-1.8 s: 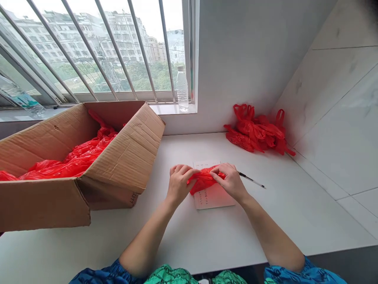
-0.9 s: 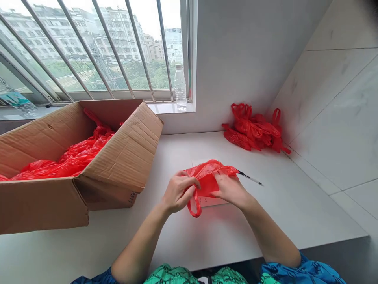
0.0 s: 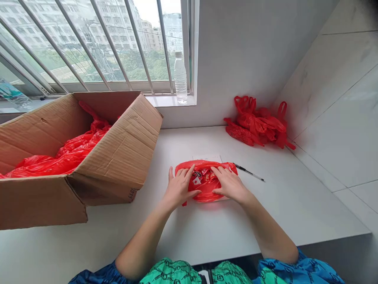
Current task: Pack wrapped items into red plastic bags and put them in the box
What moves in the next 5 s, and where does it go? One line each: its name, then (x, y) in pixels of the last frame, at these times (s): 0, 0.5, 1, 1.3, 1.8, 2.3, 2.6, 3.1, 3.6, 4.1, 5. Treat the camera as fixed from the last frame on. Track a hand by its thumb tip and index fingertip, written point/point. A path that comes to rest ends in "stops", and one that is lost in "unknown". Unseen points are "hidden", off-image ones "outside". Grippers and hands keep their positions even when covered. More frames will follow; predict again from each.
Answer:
dark red snack packet: (201, 175) (204, 176) (214, 165) (220, 160) (225, 160) (203, 173) (202, 176) (202, 177) (200, 174) (202, 172) (206, 176)
left hand: (198, 187)/(195, 166) (191, 176)/(196, 178) (196, 185)/(197, 183) (199, 188)/(198, 186) (195, 174)/(196, 180) (199, 175)/(196, 182) (199, 174)/(198, 182) (198, 175)/(192, 185) (195, 173)/(193, 178) (194, 172)/(192, 178) (198, 173)/(195, 181)
right hand: (214, 188)/(211, 169) (202, 181)/(201, 173) (212, 167)/(214, 164) (217, 163)/(221, 155) (223, 161)/(223, 165) (206, 178)/(204, 168) (208, 174)/(204, 174) (216, 173)/(218, 175) (216, 175)/(214, 172) (215, 167)/(213, 167) (211, 167)/(215, 175)

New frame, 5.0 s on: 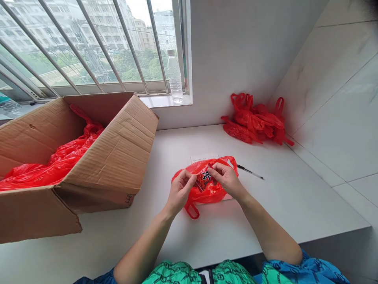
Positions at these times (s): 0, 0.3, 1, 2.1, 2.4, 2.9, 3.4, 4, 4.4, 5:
red plastic bag: (206, 185) (206, 185) (208, 181) (206, 181) (205, 180) (202, 182) (198, 181) (203, 183) (203, 186) (203, 186)
dark red snack packet: (204, 178) (205, 180) (211, 179) hidden hidden hidden hidden hidden hidden hidden
left hand: (196, 175)/(193, 184) (205, 182)/(203, 188) (188, 185)/(188, 186) (189, 144)/(189, 145) (203, 157)/(197, 152) (195, 151)/(202, 155) (184, 149)/(189, 150) (198, 179)/(193, 160) (201, 179)/(200, 164) (201, 181)/(200, 166)
right hand: (209, 169)/(213, 177) (207, 173)/(213, 179) (232, 158)/(233, 161) (200, 153)/(201, 130) (206, 142)/(191, 142) (200, 159)/(200, 154) (215, 179)/(231, 184) (207, 191)/(208, 160) (200, 182)/(199, 161) unknown

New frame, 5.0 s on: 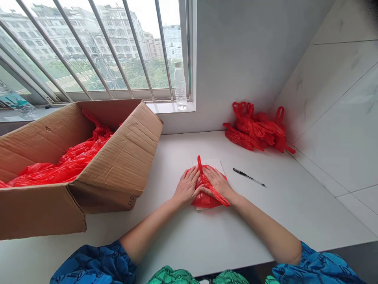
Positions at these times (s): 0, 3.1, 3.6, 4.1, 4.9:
red plastic bag: (205, 191) (107, 130) stops
red plastic bag: (239, 138) (237, 135) (219, 144) (204, 181) (208, 180)
left hand: (203, 186)/(202, 171) (164, 210)/(179, 209) (170, 196)/(177, 194) (200, 183)/(202, 178) (197, 184)/(199, 173)

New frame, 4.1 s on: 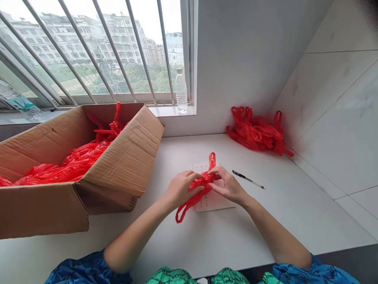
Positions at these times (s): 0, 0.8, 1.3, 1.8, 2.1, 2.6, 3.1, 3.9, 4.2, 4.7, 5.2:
red plastic bag: (204, 182) (208, 182) (209, 179) (210, 182) (209, 186) (208, 185) (207, 184) (212, 184) (213, 187) stops
dark red snack packet: hidden hidden hidden hidden hidden (202, 189) (202, 189) (203, 187) (204, 179) (204, 188) (204, 189)
left hand: (200, 184)/(202, 180) (197, 186)/(199, 175) (178, 172)/(176, 167) (196, 190)/(197, 197) (200, 191)/(186, 201) (196, 190)/(188, 196) (195, 190)/(190, 185) (197, 181)/(196, 185) (201, 185)/(198, 182) (200, 184)/(196, 190) (199, 183)/(194, 191)
right hand: (211, 184)/(208, 177) (218, 180)/(218, 177) (241, 164)/(241, 163) (211, 187)/(215, 185) (217, 200)/(219, 192) (210, 197)/(209, 191) (202, 187)/(201, 188) (204, 186)/(201, 187) (206, 181)/(201, 176) (207, 178)/(213, 185) (206, 179)/(208, 186)

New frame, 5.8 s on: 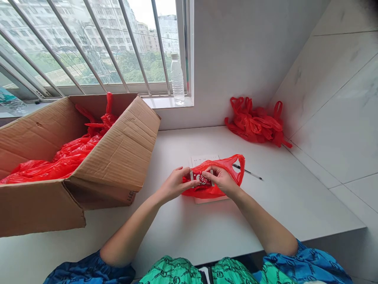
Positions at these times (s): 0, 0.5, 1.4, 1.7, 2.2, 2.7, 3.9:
red plastic bag: (211, 181) (210, 178) (211, 182) (208, 179) (210, 178) (198, 166) (199, 174)
left hand: (200, 181)/(187, 184) (196, 178)/(193, 176) (188, 177)/(195, 177) (184, 173)/(191, 171) (178, 177)/(178, 170) (162, 135)/(154, 124) unknown
right hand: (204, 172)/(209, 179) (207, 172)/(208, 175) (214, 176)/(211, 177) (218, 177)/(209, 173) (246, 154)/(251, 157) (245, 124)/(238, 117) (207, 154)/(202, 156)

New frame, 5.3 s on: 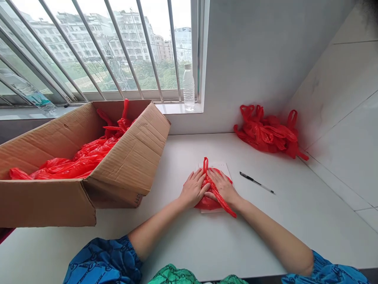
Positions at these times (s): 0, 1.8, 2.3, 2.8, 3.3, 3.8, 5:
red plastic bag: (210, 192) (108, 130) (110, 131) (114, 133) stops
red plastic bag: hidden hidden hidden (260, 130) (258, 131) (259, 132) (207, 197)
left hand: (209, 184)/(209, 174) (114, 117)/(99, 112) unknown
right hand: (205, 192)/(206, 172) (215, 196)/(211, 197) (219, 187)/(215, 189) (248, 154)/(246, 150) (247, 137)/(250, 129) (251, 141)/(252, 136) (220, 198)/(216, 190)

